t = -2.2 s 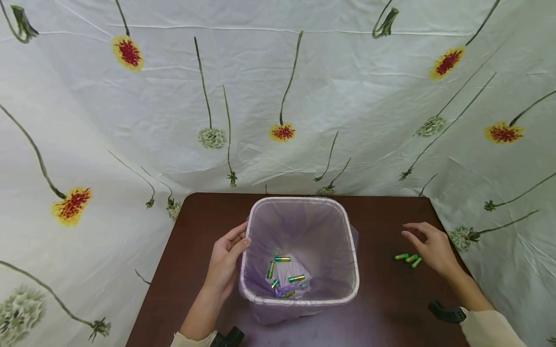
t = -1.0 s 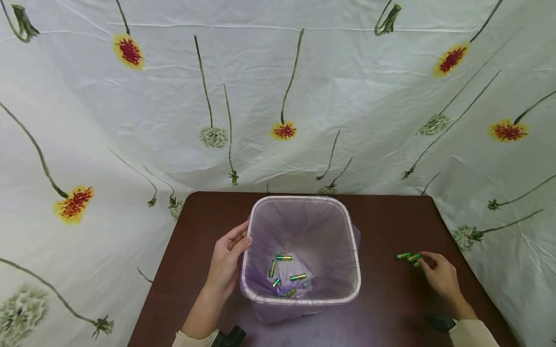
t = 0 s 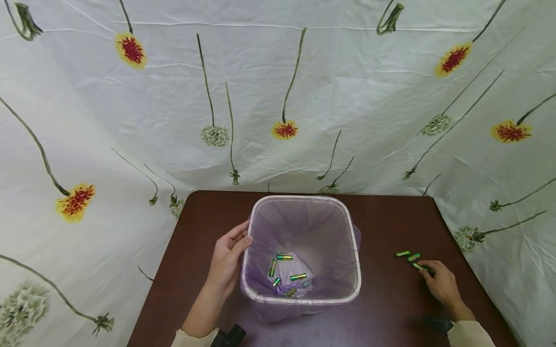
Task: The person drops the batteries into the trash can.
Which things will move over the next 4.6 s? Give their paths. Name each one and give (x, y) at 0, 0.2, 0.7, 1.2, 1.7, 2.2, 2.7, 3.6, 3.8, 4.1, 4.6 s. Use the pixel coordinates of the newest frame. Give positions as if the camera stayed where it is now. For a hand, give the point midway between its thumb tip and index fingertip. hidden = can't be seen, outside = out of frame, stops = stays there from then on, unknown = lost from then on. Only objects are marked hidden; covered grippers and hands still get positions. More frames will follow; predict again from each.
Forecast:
green and gold battery: (418, 267) (418, 267) (420, 267) (421, 259) (416, 248) (410, 237) (405, 231) (386, 216) (379, 212) (362, 210) (340, 211)
right hand: (407, 267) (407, 267) (409, 267) (409, 259) (404, 247) (398, 238) (392, 231) (374, 217) (366, 214) (349, 213) (326, 214)

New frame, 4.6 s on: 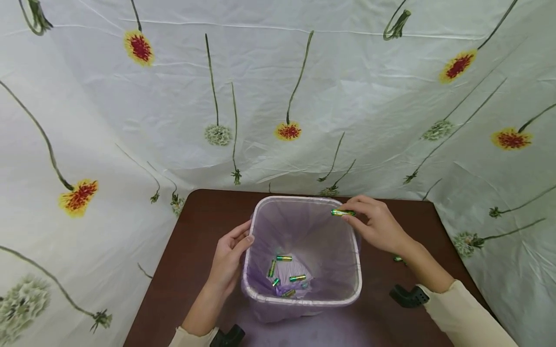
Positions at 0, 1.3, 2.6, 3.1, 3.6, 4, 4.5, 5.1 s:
green and gold battery: (342, 213) (297, 261) stops
right hand: (329, 216) (320, 213) (359, 218) (372, 222) (386, 232) (395, 241) (399, 255) (399, 265)

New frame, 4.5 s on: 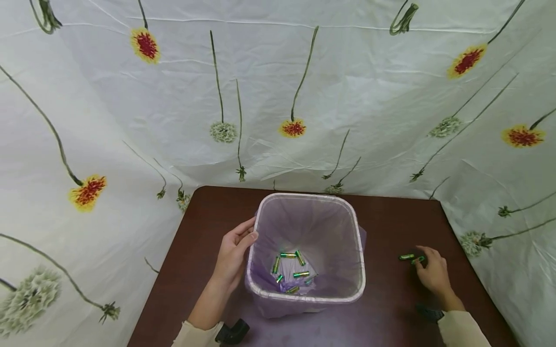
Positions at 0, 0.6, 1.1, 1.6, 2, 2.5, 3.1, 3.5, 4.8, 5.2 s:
green and gold battery: (418, 259) (416, 264) (415, 265) (416, 259) (407, 251) (401, 238) (396, 224) (393, 220) (355, 208) (338, 210)
right hand: (404, 254) (404, 264) (402, 265) (404, 261) (394, 250) (389, 239) (383, 225) (380, 220) (343, 211) (325, 213)

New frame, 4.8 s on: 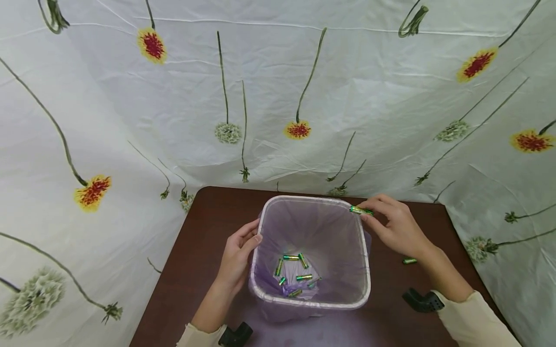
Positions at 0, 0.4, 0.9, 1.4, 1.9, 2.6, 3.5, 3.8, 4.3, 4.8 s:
green and gold battery: (361, 211) (343, 213) (332, 214) (324, 242) (317, 273) stops
right hand: (349, 214) (330, 217) (318, 219) (315, 214) (323, 216) (355, 217) (377, 224) (380, 228) (390, 233) (398, 252)

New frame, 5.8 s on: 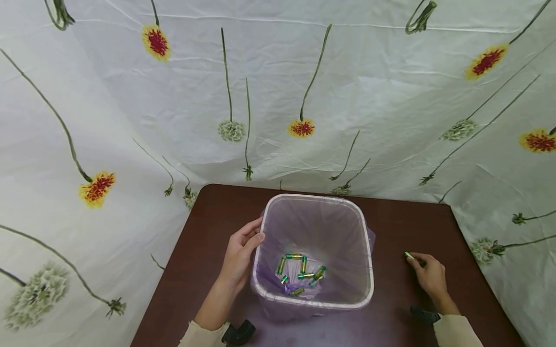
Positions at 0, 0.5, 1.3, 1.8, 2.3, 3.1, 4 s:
green and gold battery: (411, 257) (405, 247) (398, 233) (394, 224) (389, 216) (359, 212) hidden
right hand: (397, 256) (393, 247) (386, 233) (382, 225) (376, 218) (348, 213) (327, 212)

